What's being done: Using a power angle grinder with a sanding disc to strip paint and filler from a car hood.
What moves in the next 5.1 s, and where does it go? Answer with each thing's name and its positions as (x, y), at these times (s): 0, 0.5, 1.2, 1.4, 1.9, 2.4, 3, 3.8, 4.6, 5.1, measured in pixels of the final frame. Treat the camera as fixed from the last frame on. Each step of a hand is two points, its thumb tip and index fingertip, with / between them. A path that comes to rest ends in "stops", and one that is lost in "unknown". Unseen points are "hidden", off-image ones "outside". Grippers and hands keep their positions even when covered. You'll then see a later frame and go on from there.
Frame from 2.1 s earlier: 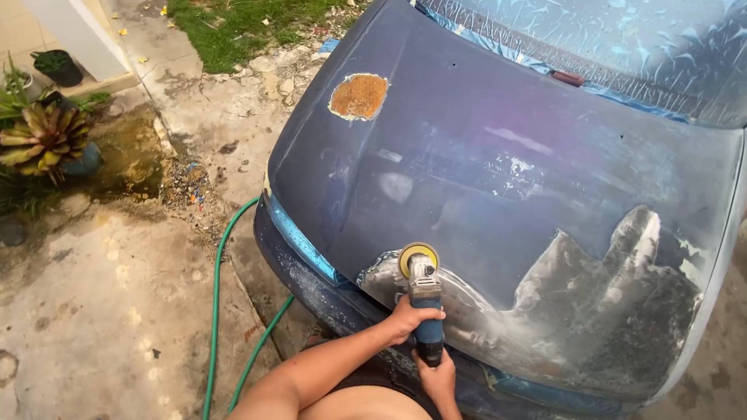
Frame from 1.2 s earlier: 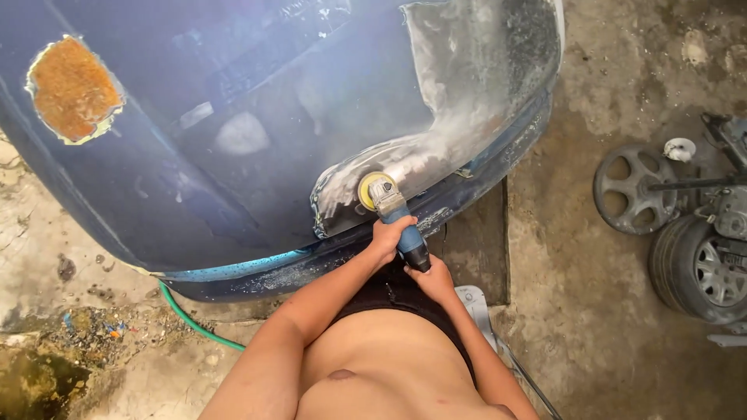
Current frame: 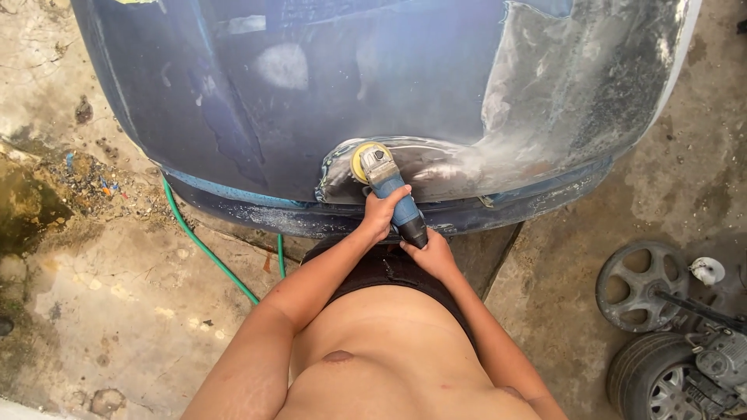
blue angle grinder with yellow sanding disc: (391, 191) (379, 190) (381, 186) (383, 186) (393, 186) (402, 187) (414, 189) (413, 187) (397, 186) (378, 185)
left hand: (414, 186)/(397, 187) (402, 181)/(387, 184) (404, 180)/(390, 182) (408, 180)/(394, 181) (417, 182)/(405, 183) (428, 183)/(413, 183) (440, 186)/(422, 186) (438, 185)/(421, 185) (422, 180)/(404, 182) (400, 177)/(385, 181)
right hand: (401, 244)/(412, 239) (386, 244)/(402, 240) (385, 241)/(401, 238) (389, 241)/(403, 238) (395, 240)/(409, 238) (402, 241)/(415, 239) (410, 245)/(423, 243) (410, 244)/(421, 242) (399, 243)/(411, 240) (388, 240)/(400, 236)

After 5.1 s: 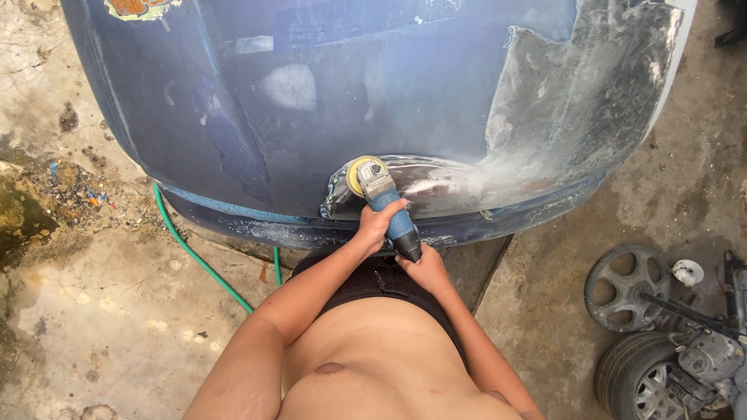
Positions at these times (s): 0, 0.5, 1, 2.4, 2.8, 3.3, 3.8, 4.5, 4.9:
blue angle grinder with yellow sanding disc: (386, 205) (389, 204) (406, 205) (413, 207) (418, 207) (420, 207) (400, 206) (388, 205) (401, 206)
left hand: (411, 199)/(392, 201) (413, 197)/(395, 200) (433, 201)/(410, 201) (441, 206)/(418, 204) (446, 207)/(423, 203) (449, 209)/(425, 202) (427, 210)/(406, 201) (413, 207)/(395, 205) (425, 208)/(406, 202)
right hand: (397, 260)/(408, 255) (399, 258)/(410, 254) (409, 261)/(419, 257) (415, 261)/(421, 262) (414, 261)/(420, 264) (411, 261)/(415, 266) (393, 262)/(397, 267) (382, 262)/(389, 267) (391, 260)/(395, 267)

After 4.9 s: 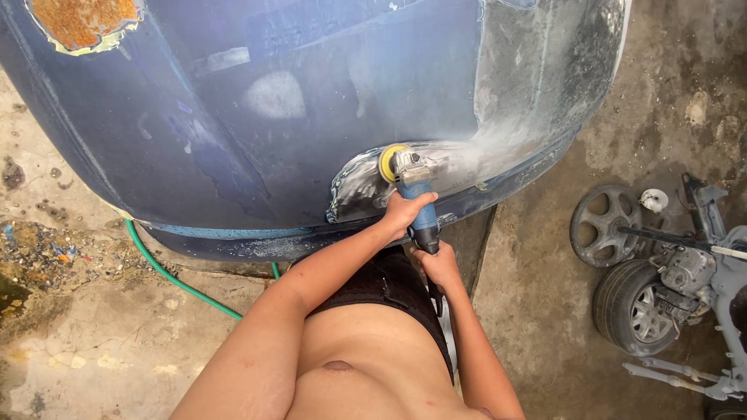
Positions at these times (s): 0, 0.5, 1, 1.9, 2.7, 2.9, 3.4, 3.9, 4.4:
blue angle grinder with yellow sanding disc: (414, 196) (405, 197) (393, 200) (400, 199) (386, 204) (388, 203) (399, 199) (411, 196) (394, 200)
left hand: (443, 193)/(416, 191) (434, 194)/(409, 192) (422, 196)/(399, 195) (426, 195)/(403, 196) (412, 200)/(395, 200) (413, 199)/(397, 200) (425, 195)/(405, 196) (436, 190)/(415, 191) (420, 194)/(399, 197)
right hand: (415, 251)/(420, 256) (411, 254)/(416, 257) (403, 255)/(409, 259) (410, 255)/(415, 255) (400, 261)/(405, 260) (402, 258)/(408, 258) (413, 255)/(414, 254) (419, 254)/(422, 255) (409, 256)/(411, 257)

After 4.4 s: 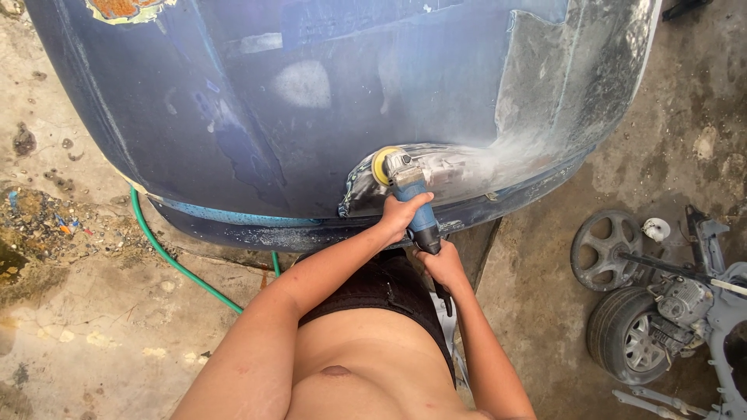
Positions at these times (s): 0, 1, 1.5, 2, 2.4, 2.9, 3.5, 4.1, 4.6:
blue angle grinder with yellow sanding disc: (410, 197) (423, 197) (425, 198) (419, 195) (415, 195) (411, 195) (430, 194) (426, 195) (420, 196)
left hand: (438, 194)/(414, 195) (454, 196)/(428, 193) (454, 188)/(424, 191) (447, 186)/(423, 190) (443, 185)/(419, 189) (438, 186)/(417, 190) (457, 190)/(433, 191) (455, 187)/(426, 192) (450, 189)/(422, 190)
right hand: (420, 255)/(422, 256) (428, 253)/(431, 254) (443, 249)/(445, 249) (436, 249)/(440, 248) (431, 248)/(436, 250) (430, 250)/(435, 250) (440, 252)/(443, 254) stops

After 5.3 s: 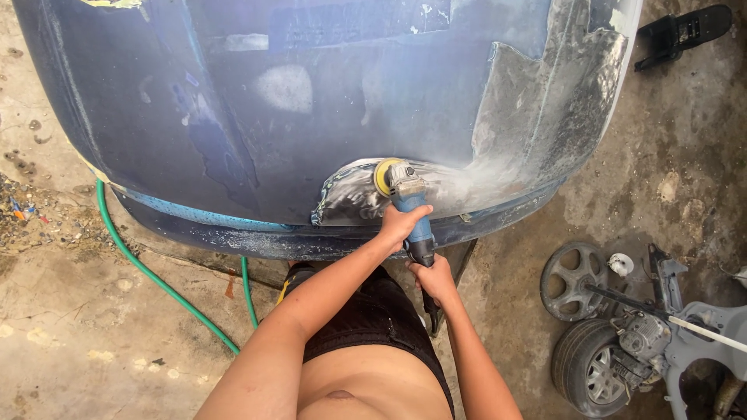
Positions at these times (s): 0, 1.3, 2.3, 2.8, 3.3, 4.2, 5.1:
blue angle grinder with yellow sanding disc: (409, 209) (400, 207) (437, 211) (458, 215) (481, 221) (472, 218) (480, 217)
left hand: (439, 205)/(411, 202) (430, 202)/(403, 203) (470, 209)/(436, 206) (497, 214)/(458, 209) (518, 223)/(478, 216) (510, 219)/(469, 212) (519, 216)/(477, 212)
right hand: (411, 266)/(413, 271) (409, 265)/(412, 267) (435, 266)/(437, 271) (448, 269)/(450, 272) (468, 271)/(469, 277) (464, 271)/(465, 273) (473, 271)/(475, 275)

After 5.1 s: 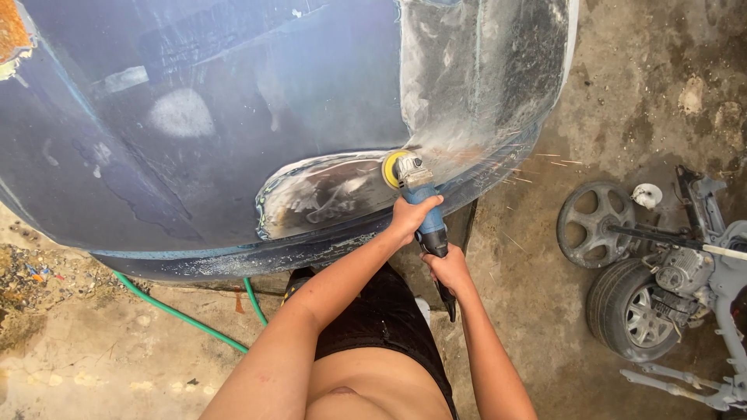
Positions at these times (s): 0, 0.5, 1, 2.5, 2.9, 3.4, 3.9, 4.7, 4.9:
blue angle grinder with yellow sanding disc: (420, 199) (411, 208) (340, 219) (314, 245) (316, 241) (349, 235) (360, 228) stops
left hand: (451, 193)/(420, 194) (442, 206)/(411, 202) (374, 219)/(337, 214) (331, 253)/(326, 235) (327, 234)/(316, 221) (368, 226)/(343, 204) (380, 221)/(352, 200) stops
right hand: (426, 258)/(429, 262) (413, 266)/(416, 269) (356, 271)/(365, 272) (338, 284)/(338, 276) (336, 281)/(345, 290) (350, 273)/(348, 283) (354, 268)/(352, 277) stops

